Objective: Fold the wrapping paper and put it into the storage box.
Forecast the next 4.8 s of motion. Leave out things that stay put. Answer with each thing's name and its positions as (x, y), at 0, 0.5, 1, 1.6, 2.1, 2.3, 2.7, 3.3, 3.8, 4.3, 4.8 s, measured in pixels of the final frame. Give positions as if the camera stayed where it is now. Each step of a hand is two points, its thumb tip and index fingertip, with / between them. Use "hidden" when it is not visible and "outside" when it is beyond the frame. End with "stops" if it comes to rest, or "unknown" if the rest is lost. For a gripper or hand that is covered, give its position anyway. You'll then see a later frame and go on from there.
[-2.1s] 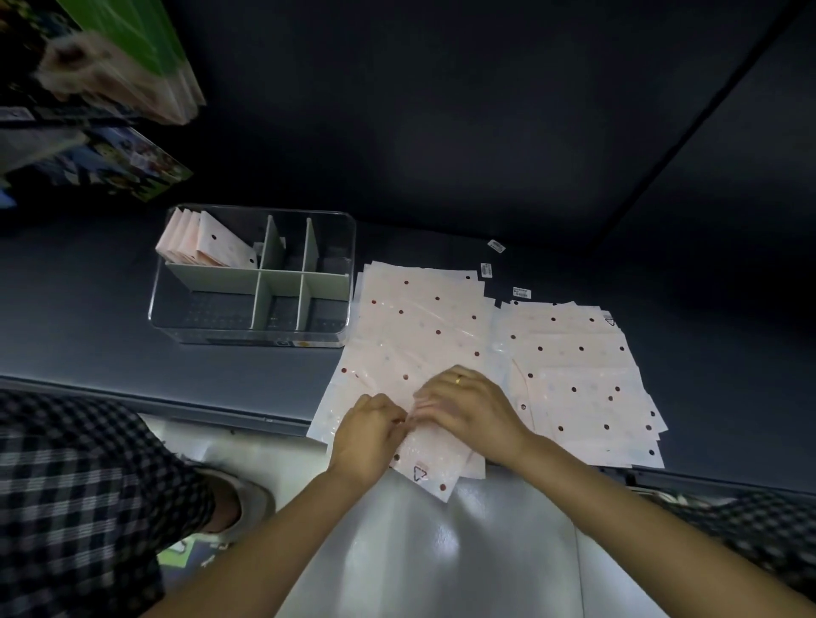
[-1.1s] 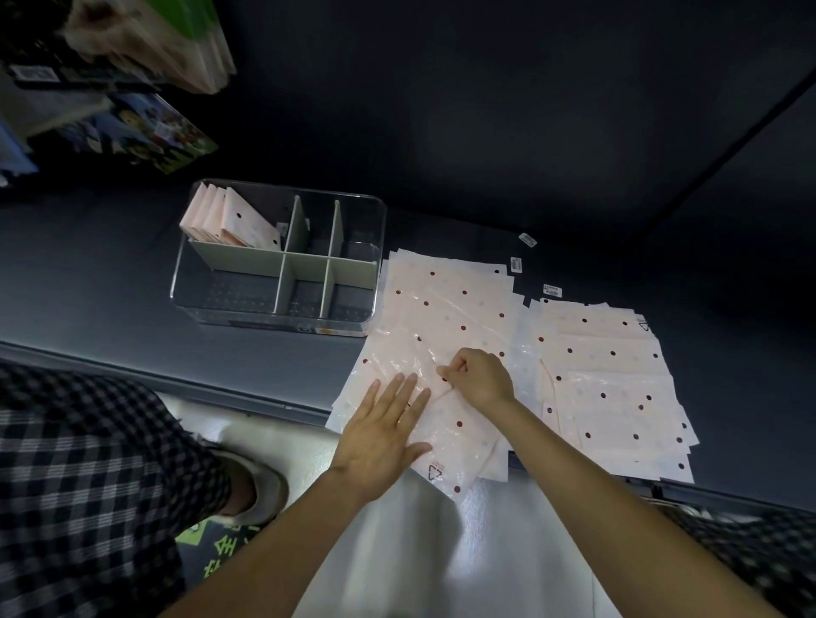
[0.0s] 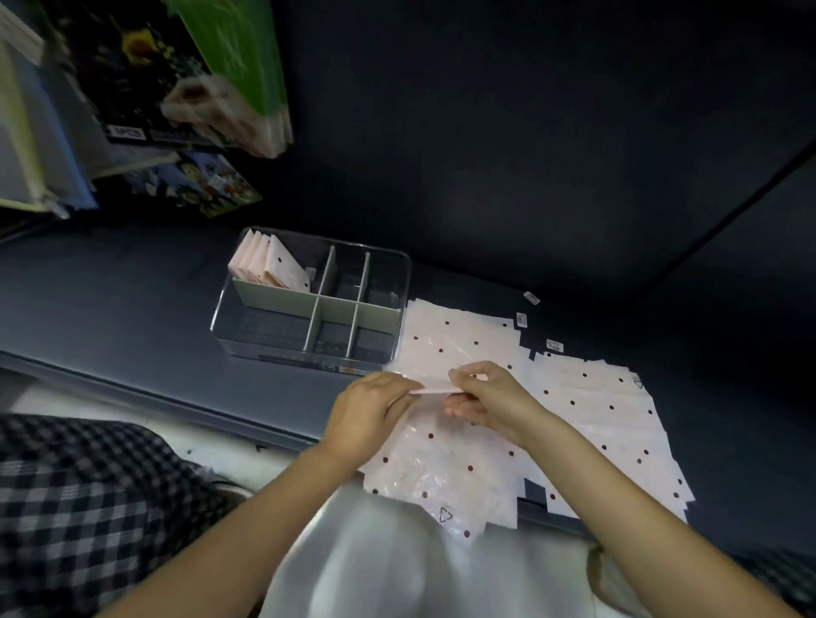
pink polka-dot wrapping paper: (433, 389) (362, 309) (297, 251) (276, 253) (295, 268) stops
pink polka-dot wrapping paper: (440, 465) (440, 465) (440, 465) (440, 465) (440, 465) (433, 446) (441, 447) (469, 462) (470, 447) (460, 456) (467, 468)
left hand: (412, 394)/(415, 392) (341, 324)/(343, 316) (272, 280)/(271, 267) (265, 285)/(266, 274) (327, 317)/(329, 307) (391, 408)/(397, 392) (397, 487)/(410, 445) (442, 435)/(444, 439) (460, 489)/(469, 460) (457, 548)/(458, 463) (440, 502)/(419, 467)
right hand: (450, 370)/(453, 375) (372, 290)/(384, 302) (301, 240)/(309, 240) (268, 246)/(285, 271) (380, 316)/(378, 320) (437, 444)/(445, 407) (476, 493)/(472, 469) (524, 448)/(528, 456) (589, 416)/(578, 408) (492, 522)/(484, 487) (529, 509)/(527, 508)

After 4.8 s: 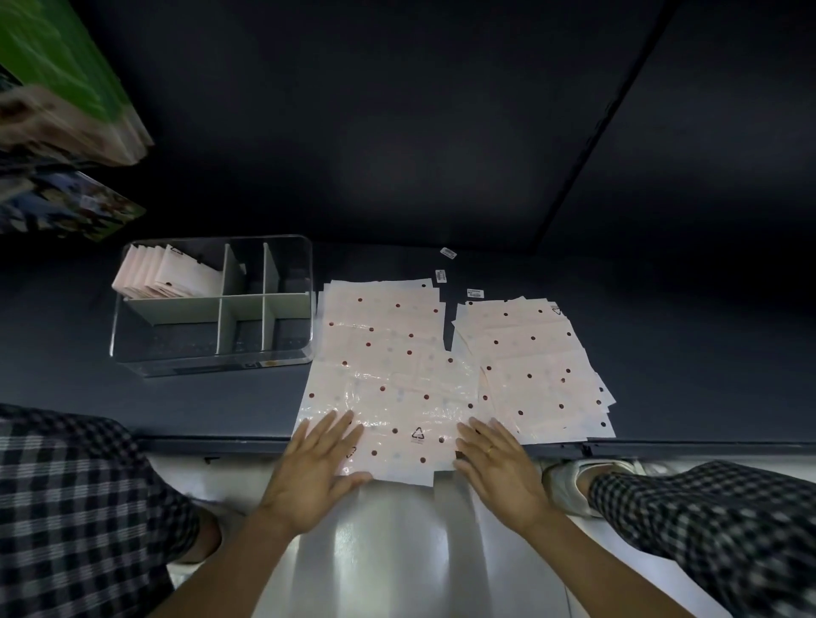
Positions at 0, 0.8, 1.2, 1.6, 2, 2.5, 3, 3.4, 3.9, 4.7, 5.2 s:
pink polka-dot wrapping paper: (402, 427) (399, 415) (410, 403) (393, 404) (394, 409) (407, 408) (405, 418) (374, 405) (378, 414) (358, 384) (248, 284)
left hand: (370, 464)/(356, 438) (373, 433)/(373, 397) (384, 414)/(382, 378) (412, 453)/(409, 404) (397, 455)/(403, 409) (413, 463)/(409, 418) (398, 444)/(398, 426) (366, 434)/(358, 427) (372, 459)/(375, 445) (342, 402)/(340, 388) (213, 272)/(218, 279)
right hand: (458, 449)/(463, 449) (446, 407)/(429, 413) (439, 384)/(438, 384) (424, 392)/(418, 373) (419, 420)/(431, 380) (478, 451)/(448, 422) (407, 449)/(409, 443) (398, 409)/(393, 378) (393, 427)/(385, 412) (403, 395)/(382, 379) (267, 262)/(275, 279)

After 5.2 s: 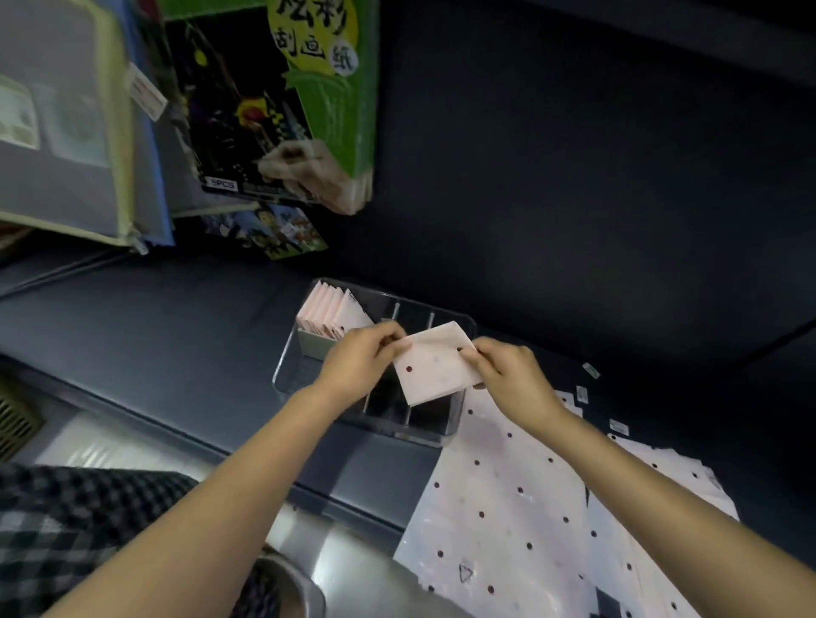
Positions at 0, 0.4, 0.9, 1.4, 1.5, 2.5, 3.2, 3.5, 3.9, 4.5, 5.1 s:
pink polka-dot wrapping paper: (436, 363) (380, 314) (368, 309) (352, 314) (353, 315) (366, 325) stops
pink polka-dot wrapping paper: (497, 529) (497, 529) (497, 529) (497, 529) (497, 529) (483, 533) (496, 539) (485, 513) (481, 523) stops
left hand: (405, 340)/(405, 347) (345, 342)/(342, 327) (343, 346)/(341, 323) (333, 357)/(332, 338) (339, 355)/(339, 342) (432, 586)/(462, 520) (462, 506)/(462, 525) (431, 504)/(443, 500) (445, 483)/(437, 508) (445, 569)/(458, 552) (411, 577)/(425, 566)
right hand: (464, 349)/(463, 366) (394, 295)/(400, 299) (368, 291)/(378, 295) (346, 304)/(350, 330) (357, 309)/(354, 317) (522, 569)/(523, 572) (566, 526)/(563, 537) (609, 526)/(609, 526) (536, 585)/(532, 543) (553, 498)/(558, 477) outside/(540, 598)

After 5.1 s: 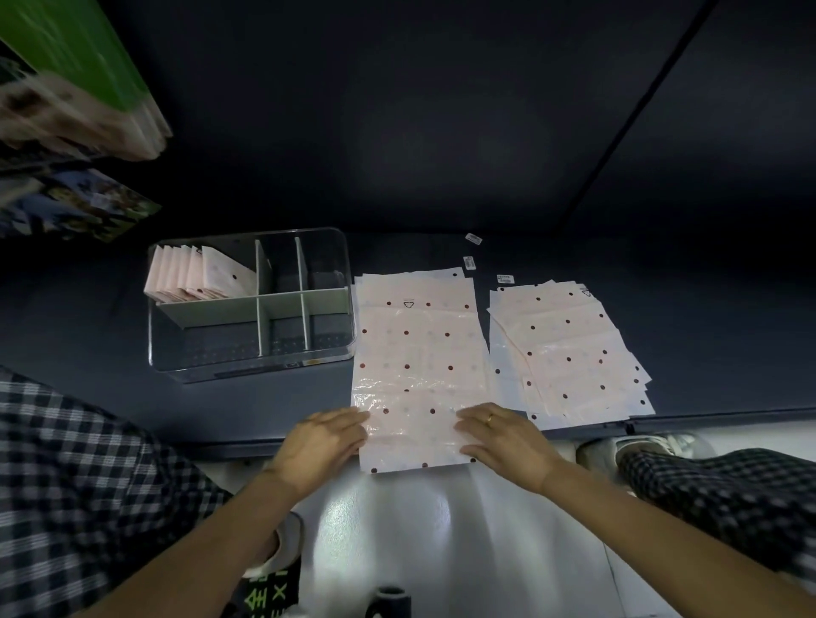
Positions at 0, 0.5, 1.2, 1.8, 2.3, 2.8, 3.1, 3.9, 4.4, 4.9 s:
pink polka-dot wrapping paper: (418, 405) (425, 400) (416, 390) (419, 390) (426, 408) (402, 405) (398, 395) (388, 407) (394, 407) (390, 399)
left hand: (354, 469)/(361, 456) (366, 382)/(366, 397) (414, 436)/(411, 390) (382, 435)/(390, 400) (426, 435)/(420, 411) (386, 425)/(380, 435) (382, 434)/(376, 406) (405, 477)/(410, 419) (389, 432)/(373, 373) (384, 434)/(373, 377)
right hand: (468, 462)/(463, 437) (463, 397)/(464, 396) (409, 421)/(404, 382) (476, 410)/(456, 383) (444, 443)/(449, 436) (419, 417)/(430, 412) (416, 397)/(423, 404) (402, 378)/(390, 373) (413, 421)/(409, 397) (431, 429)/(412, 406)

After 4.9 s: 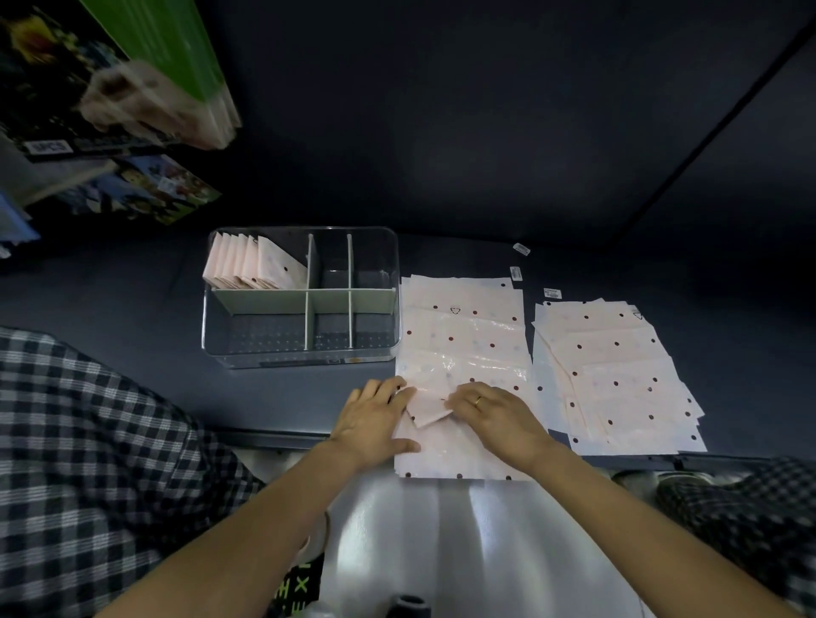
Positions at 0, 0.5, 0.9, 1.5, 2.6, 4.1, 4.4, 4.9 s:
pink polka-dot wrapping paper: (430, 405) (359, 324) (292, 236) (266, 250) (284, 265) stops
pink polka-dot wrapping paper: hidden (451, 368) (451, 368) (451, 368) (461, 395) (466, 391) (462, 393) (465, 399)
left hand: (421, 440)/(412, 381) (330, 323)/(321, 330) (272, 270)/(268, 257) (259, 265)/(255, 250) (415, 462)/(429, 412) (441, 440)/(444, 393) (442, 445)/(452, 403) (432, 425)/(435, 382)
right hand: (469, 440)/(451, 415) (372, 307)/(379, 314) (302, 224)/(312, 237) (261, 249)/(269, 276) (480, 438)/(478, 426) (528, 399)/(533, 382) (481, 427)/(476, 402) (520, 405)/(508, 411)

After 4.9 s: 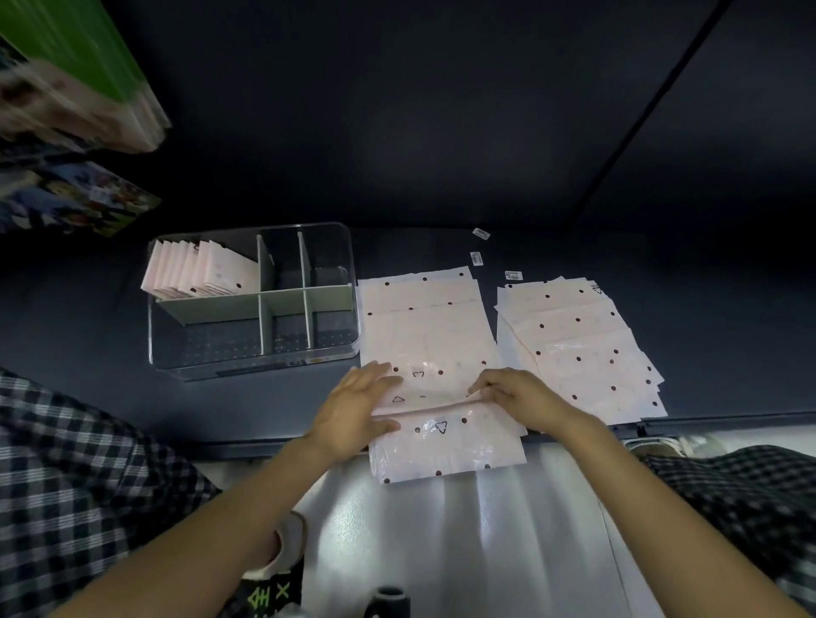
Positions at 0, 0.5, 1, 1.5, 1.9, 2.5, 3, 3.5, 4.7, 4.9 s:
pink polka-dot wrapping paper: (431, 389) (427, 369) (427, 363) (429, 363) (429, 364) (427, 367) (438, 371) (445, 415) (419, 395) (419, 394)
left hand: (398, 418)/(399, 375) (377, 385)/(356, 353) (421, 411)/(407, 357) (435, 422)/(431, 363) (433, 421)/(428, 371) (390, 435)/(398, 381) (430, 413)/(417, 375) (417, 434)/(436, 410) (420, 440)/(418, 388) (414, 451)/(423, 396)
right hand: (485, 390)/(473, 397) (467, 343)/(471, 349) (466, 339)/(471, 345) (464, 339)/(471, 343) (413, 381)/(417, 345) (465, 395)/(469, 349) (499, 402)/(486, 393) (468, 460)/(452, 419) (438, 386)/(451, 406) (441, 387)/(446, 397)

